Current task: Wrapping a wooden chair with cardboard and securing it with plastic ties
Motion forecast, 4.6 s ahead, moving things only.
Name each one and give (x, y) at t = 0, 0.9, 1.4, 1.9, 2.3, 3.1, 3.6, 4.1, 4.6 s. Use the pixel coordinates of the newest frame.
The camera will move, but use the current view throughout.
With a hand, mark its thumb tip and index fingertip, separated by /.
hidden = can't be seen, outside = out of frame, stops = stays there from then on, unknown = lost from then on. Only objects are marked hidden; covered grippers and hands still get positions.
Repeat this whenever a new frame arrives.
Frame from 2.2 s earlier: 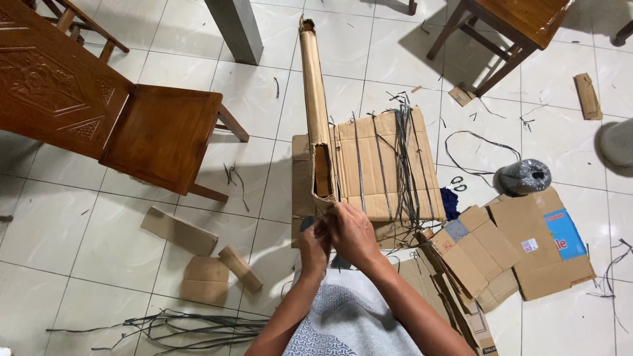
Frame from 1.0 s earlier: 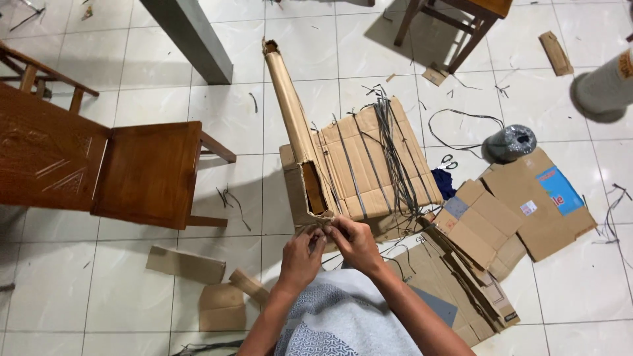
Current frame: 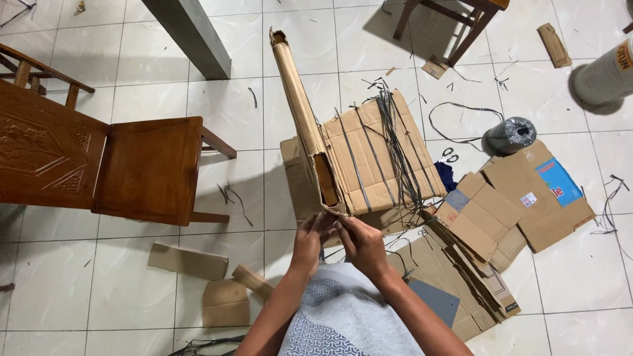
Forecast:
left hand: (320, 216)/(331, 212) (328, 222)/(330, 216) (332, 229)/(333, 222) (328, 230)/(334, 230) (322, 240)/(322, 253) (326, 235)/(329, 242) (333, 229)/(338, 226) (332, 224)/(333, 222) (336, 223)/(328, 226)
right hand: (338, 225)/(337, 225) (338, 225)/(335, 229) (338, 233)/(338, 233) (339, 236)/(339, 237) (339, 239)/(339, 240) (343, 240)/(341, 237) (345, 239)/(341, 236) (344, 226)/(342, 217) (355, 211)/(348, 209)

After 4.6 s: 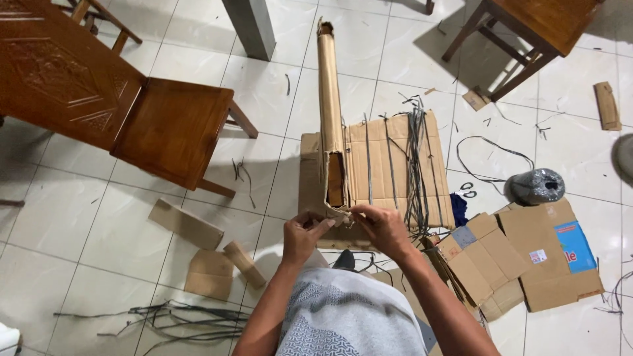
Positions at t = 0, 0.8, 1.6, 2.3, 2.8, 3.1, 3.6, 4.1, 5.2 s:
left hand: (333, 222)/(325, 223) (328, 220)/(324, 212) (324, 219)/(322, 237) (320, 224)/(332, 215) (334, 232)/(342, 229) (330, 231)/(336, 232) (330, 224)/(338, 221) (332, 214)/(338, 214) (338, 212)/(339, 211)
right hand: (355, 216)/(349, 212) (359, 215)/(348, 203) (360, 213)/(349, 206) (357, 213)/(350, 210) (346, 220)/(340, 213) (345, 229)/(339, 225) (344, 222)/(341, 218) stops

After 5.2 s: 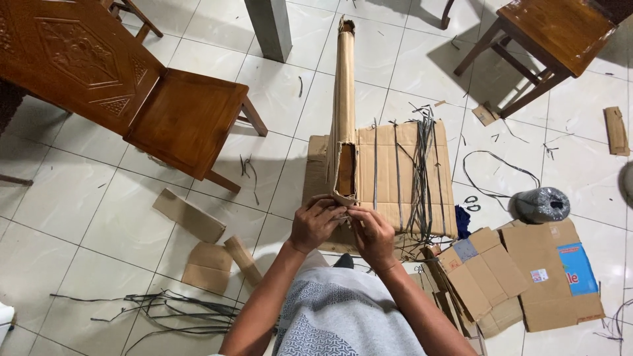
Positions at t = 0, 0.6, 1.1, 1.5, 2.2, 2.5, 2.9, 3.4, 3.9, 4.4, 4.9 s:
left hand: (344, 210)/(346, 209) (339, 211)/(343, 209) (341, 207)/(344, 208) (342, 209)/(345, 209) (343, 208)/(343, 209) (338, 207)/(337, 206) (342, 214)/(342, 207) (344, 211)/(343, 207) (341, 206)/(340, 207) (334, 208)/(333, 206) (334, 207)/(333, 205)
right hand: (352, 217)/(349, 215) (353, 213)/(350, 210) (354, 212)/(351, 212) (358, 215)/(353, 215) (354, 215)/(350, 211) (350, 216)/(349, 215) (348, 214)/(348, 217) (347, 212)/(345, 215) (351, 214)/(350, 214) (360, 219)/(359, 222) (361, 231)/(360, 228)

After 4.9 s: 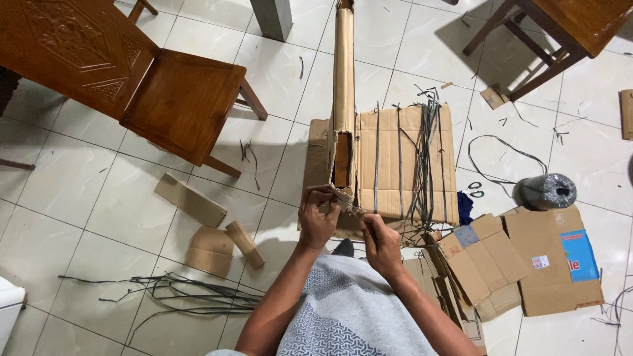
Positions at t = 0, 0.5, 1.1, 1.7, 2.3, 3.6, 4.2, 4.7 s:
grey plastic tie: (353, 210) (353, 203) (345, 203) (342, 200) (356, 204) (351, 101) stops
grey plastic tie: hidden hidden hidden hidden hidden (437, 143) (438, 136) (444, 123)
left hand: (334, 200)/(332, 198) (337, 200)/(331, 182) (334, 211)/(333, 171) (337, 204)/(331, 165) (353, 203)/(351, 178) (399, 202)/(396, 202) (395, 205)/(392, 204) (425, 162)/(441, 140)
right hand: (362, 224)/(361, 221) (368, 219)/(369, 213) (350, 206)/(349, 185) (353, 210)/(347, 199) (355, 229)/(360, 212) (439, 180)/(440, 180) (447, 170)/(443, 170) (432, 163)/(431, 153)

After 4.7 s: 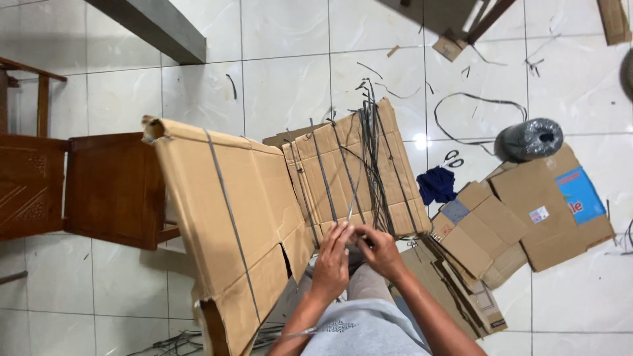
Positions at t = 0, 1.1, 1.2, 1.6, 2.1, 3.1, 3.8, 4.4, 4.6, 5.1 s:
grey plastic tie: (355, 193) (351, 313) (314, 320) (202, 291) (138, 167) (250, 160) (260, 180) (267, 211) (278, 219) (286, 257)
left hand: (343, 251)/(351, 226) outside outside (100, 350)/(129, 336) (85, 212)/(107, 204) (220, 175)/(226, 176) (240, 210)/(250, 209) (240, 248)/(244, 243) (254, 257)/(258, 255) (268, 283)/(267, 271)
right hand: (356, 242)/(351, 231) (420, 230)/(408, 224) (390, 265)/(375, 261) (296, 272)/(290, 277) (209, 190)/(208, 192) (258, 181)/(262, 183) (268, 209)/(265, 204) (283, 253)/(276, 248) (289, 265)/(283, 261) (289, 295)/(287, 292)

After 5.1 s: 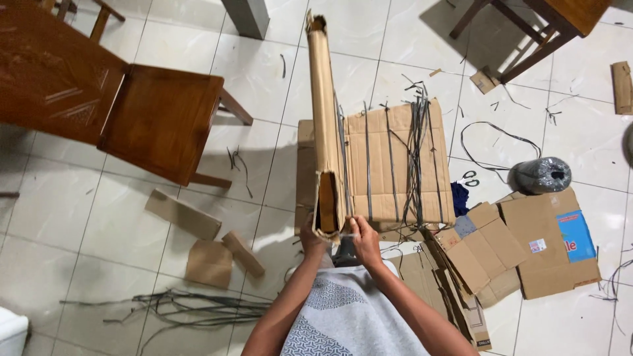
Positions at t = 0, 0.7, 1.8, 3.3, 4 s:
grey plastic tie: (346, 193) (341, 227) (337, 233) (339, 247) (339, 236)
left hand: (317, 219)/(318, 208) (325, 219)/(329, 218) (330, 228)/(333, 229) (345, 235)/(345, 237) (343, 240)/(343, 238)
right hand: (350, 220)/(345, 220) (347, 229)/(346, 216) (345, 239)/(348, 233) (348, 256)/(346, 256) (338, 234)/(343, 233)

